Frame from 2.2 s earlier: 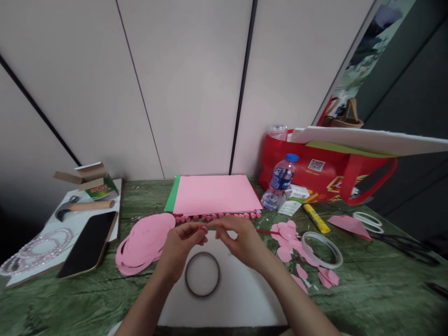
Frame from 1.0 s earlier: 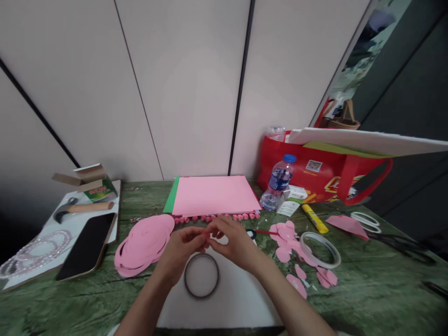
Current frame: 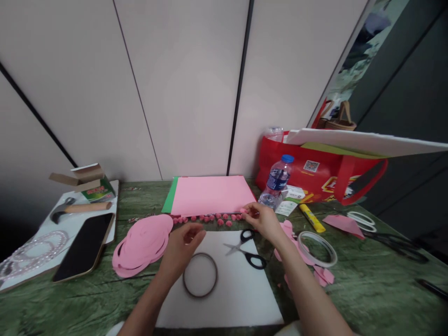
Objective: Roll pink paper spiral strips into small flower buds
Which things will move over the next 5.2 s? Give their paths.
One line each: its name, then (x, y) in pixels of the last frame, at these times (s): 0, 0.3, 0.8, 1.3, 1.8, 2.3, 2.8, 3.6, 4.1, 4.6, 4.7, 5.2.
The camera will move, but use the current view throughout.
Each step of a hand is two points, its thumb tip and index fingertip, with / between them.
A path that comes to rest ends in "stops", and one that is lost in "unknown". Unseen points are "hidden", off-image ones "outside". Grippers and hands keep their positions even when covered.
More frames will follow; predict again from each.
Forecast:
small pink paper flower bud: (244, 214) (237, 220) (236, 222) (236, 222) (235, 223) (235, 223) hidden hidden hidden hidden hidden hidden
pink paper spiral strip: hidden hidden hidden hidden hidden (147, 234) (157, 229) (205, 221) (204, 221) (206, 233) stops
left hand: (205, 233)/(204, 231) (199, 253)/(204, 245) (188, 262)/(198, 255) (189, 248)/(196, 244) (153, 235)/(147, 223) (147, 239)/(147, 241) (164, 220)/(161, 222) (191, 224)/(194, 223) (192, 223)/(193, 204) (204, 233)/(208, 232) (202, 230)/(206, 232) (196, 223)/(201, 229)
right hand: (243, 214)/(242, 212) (238, 224)/(237, 222) (238, 225)/(237, 222) (232, 220)/(230, 223) (223, 248)/(215, 243) (221, 246)/(215, 241) (221, 236)/(214, 238) (214, 226)/(206, 225) (220, 218)/(218, 211) (216, 226)/(212, 223) (214, 230)/(211, 229) (216, 224)/(214, 225)

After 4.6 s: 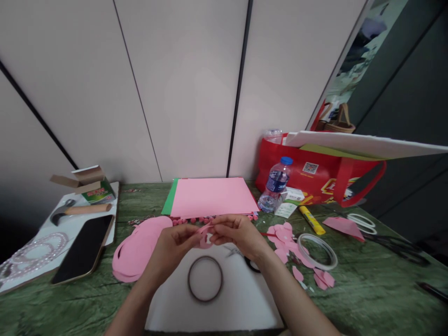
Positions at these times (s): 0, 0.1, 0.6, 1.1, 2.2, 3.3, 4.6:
pink paper spiral strip: (205, 235) (205, 238) (202, 236) (211, 277) (210, 279) (206, 279) (206, 271)
left hand: (203, 235)/(207, 234) (202, 232)/(205, 234) (195, 225)/(200, 231) (211, 246)/(215, 254) (209, 237)/(207, 241) (209, 237)/(205, 242) (206, 235)/(204, 239)
right hand: (216, 228)/(211, 225) (213, 232)/(211, 231) (215, 226)/(213, 228) (209, 239)/(210, 245) (206, 240)/(205, 244) (208, 243)/(205, 240) (206, 237)/(205, 237)

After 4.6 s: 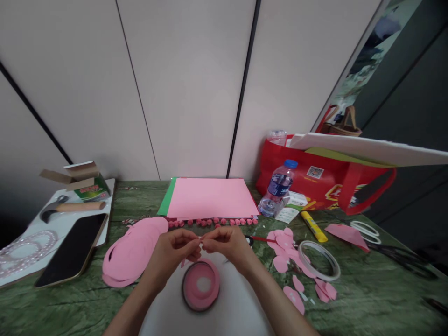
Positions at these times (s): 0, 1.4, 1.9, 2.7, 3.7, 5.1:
left hand: (203, 241)/(200, 245) (204, 240)/(202, 246) (204, 241)/(204, 246) (205, 242)/(210, 250) (214, 262)/(221, 261) (203, 250)/(211, 234)
right hand: (203, 244)/(202, 243) (206, 242)/(206, 231) (206, 242)/(207, 230) (203, 246)/(205, 233) (200, 268)/(197, 242) (210, 238)/(199, 235)

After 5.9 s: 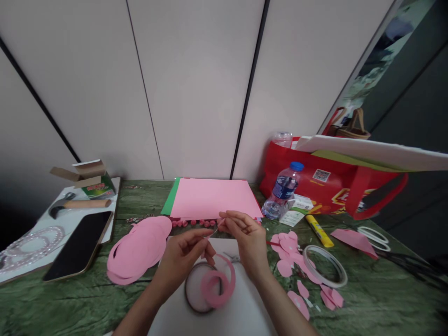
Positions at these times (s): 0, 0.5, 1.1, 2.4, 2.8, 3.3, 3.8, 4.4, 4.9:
right hand: (227, 220)/(228, 215) (221, 226)/(225, 226) (222, 228)/(222, 225) (219, 232)/(221, 229) (220, 231)/(217, 225) (217, 234)/(219, 231) (217, 233)/(216, 228) (218, 233)/(219, 230) (219, 232)/(218, 227)

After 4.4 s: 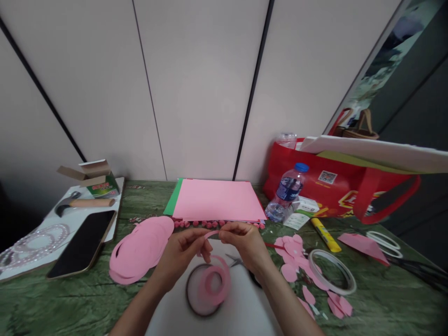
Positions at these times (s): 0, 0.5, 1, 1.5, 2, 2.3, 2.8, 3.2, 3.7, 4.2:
pink paper spiral strip: (215, 279) (216, 276) (215, 275) (215, 275) (215, 272) (215, 272) (217, 269) (216, 263) (217, 261) (217, 259)

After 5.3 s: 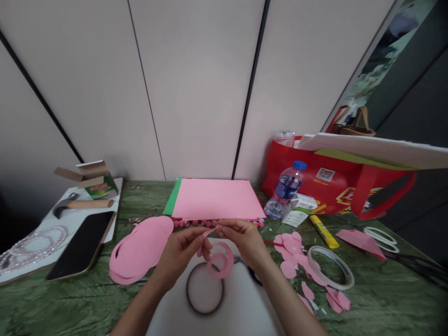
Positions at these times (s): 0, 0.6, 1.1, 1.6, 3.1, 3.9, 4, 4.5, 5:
pink paper spiral strip: (219, 258) (218, 258) (217, 258) (216, 260) (217, 254) (213, 246) (213, 244) (213, 242) (213, 246)

